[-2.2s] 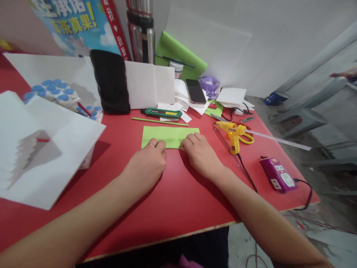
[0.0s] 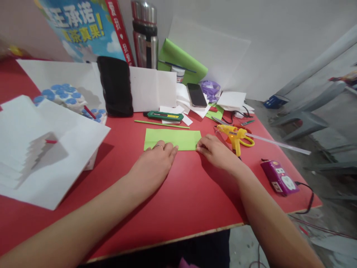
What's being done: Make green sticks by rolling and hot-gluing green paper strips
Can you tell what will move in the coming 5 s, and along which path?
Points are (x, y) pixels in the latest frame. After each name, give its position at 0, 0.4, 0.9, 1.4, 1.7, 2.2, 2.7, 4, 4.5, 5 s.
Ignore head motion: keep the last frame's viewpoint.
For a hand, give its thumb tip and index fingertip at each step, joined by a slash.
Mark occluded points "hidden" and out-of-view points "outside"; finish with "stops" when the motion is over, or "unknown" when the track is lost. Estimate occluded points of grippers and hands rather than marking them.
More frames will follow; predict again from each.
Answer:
right hand: (199, 148)/(199, 150) (199, 148)/(200, 151) (203, 146)/(205, 148) (189, 152)/(185, 154) (203, 154)/(193, 149) (212, 159)/(198, 149) (216, 161)/(204, 149) (203, 147)/(203, 151) (203, 146)/(205, 149) (201, 152)/(195, 155)

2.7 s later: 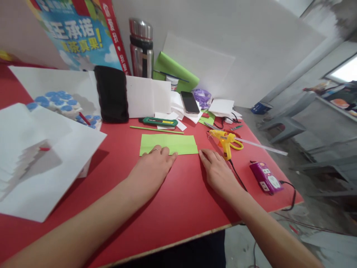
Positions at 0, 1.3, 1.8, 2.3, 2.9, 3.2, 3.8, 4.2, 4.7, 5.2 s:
left hand: (160, 163)/(174, 155) (161, 164)/(175, 155) (160, 164)/(175, 155) (160, 163)/(175, 154) (160, 163)/(174, 155) (159, 161)/(172, 157) (154, 155)/(157, 161) (152, 154)/(155, 160) stops
right hand: (210, 164)/(198, 153) (197, 152)/(198, 155) (197, 151)/(199, 154) (196, 156)/(190, 159) (190, 158)/(186, 161) (189, 157)/(186, 160) (189, 155)/(186, 159) (184, 154)/(184, 157) stops

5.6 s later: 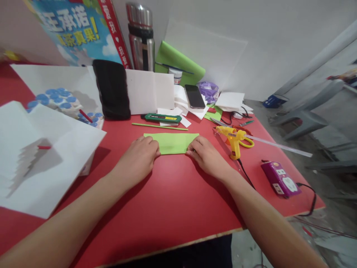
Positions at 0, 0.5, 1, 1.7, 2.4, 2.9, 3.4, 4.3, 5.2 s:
left hand: (157, 151)/(155, 157) (157, 150)/(155, 155) (148, 153)/(156, 159) (158, 164)/(172, 151) (159, 164)/(175, 151) (159, 164)/(174, 152) (159, 163)/(173, 154) (158, 163)/(173, 154) (150, 157)/(156, 161)
right hand: (188, 151)/(189, 154) (188, 150)/(191, 153) (188, 150)/(193, 153) (187, 150)/(193, 152) (189, 149)/(195, 153) (191, 149)/(196, 152) (194, 147)/(196, 151) (213, 146)/(206, 145) (191, 155)/(189, 157)

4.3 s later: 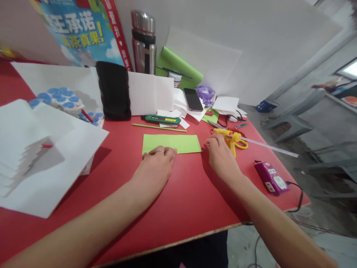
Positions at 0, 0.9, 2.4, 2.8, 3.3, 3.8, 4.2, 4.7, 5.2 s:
left hand: (158, 163)/(172, 154) (151, 156)/(156, 161) (142, 155)/(151, 157) (144, 153)/(150, 158) (151, 150)/(153, 155) (149, 153)/(153, 158) (152, 157)/(157, 156) (158, 160)/(162, 156) (161, 160)/(169, 152)
right hand: (211, 147)/(204, 145) (190, 155)/(188, 157) (187, 152)/(186, 154) (188, 150)/(186, 152) stops

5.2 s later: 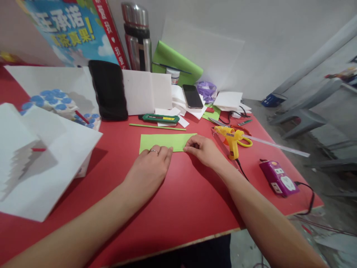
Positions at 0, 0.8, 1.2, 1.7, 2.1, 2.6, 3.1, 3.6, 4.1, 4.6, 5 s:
left hand: (158, 160)/(168, 152) (159, 160)/(170, 151) (161, 160)/(174, 150) (160, 159)/(172, 150) (160, 161)/(173, 150) (160, 161)/(174, 149) (164, 160)/(178, 150) (158, 159)/(169, 151) (153, 159)/(157, 161) stops
right hand: (185, 148)/(188, 151) (189, 148)/(190, 151) (189, 147)/(190, 151) (199, 144)/(197, 148) (196, 149)/(196, 152) (196, 149)/(195, 151) (197, 149)/(194, 151) (195, 154)/(193, 156) stops

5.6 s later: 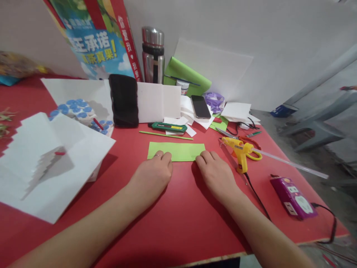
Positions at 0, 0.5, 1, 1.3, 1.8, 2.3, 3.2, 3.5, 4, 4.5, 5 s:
left hand: (160, 166)/(164, 168) (158, 166)/(163, 167) (158, 164)/(163, 167) (156, 163)/(161, 168) (158, 162)/(161, 167) (157, 162)/(160, 167) (154, 161)/(162, 164) (160, 159)/(163, 166) (156, 161)/(168, 166) (163, 170)/(165, 172) (165, 170)/(174, 162)
right hand: (202, 164)/(199, 166) (202, 164)/(198, 165) (205, 163)/(197, 163) (204, 163)/(198, 162) (200, 160)/(197, 161) (198, 159)/(197, 161) stops

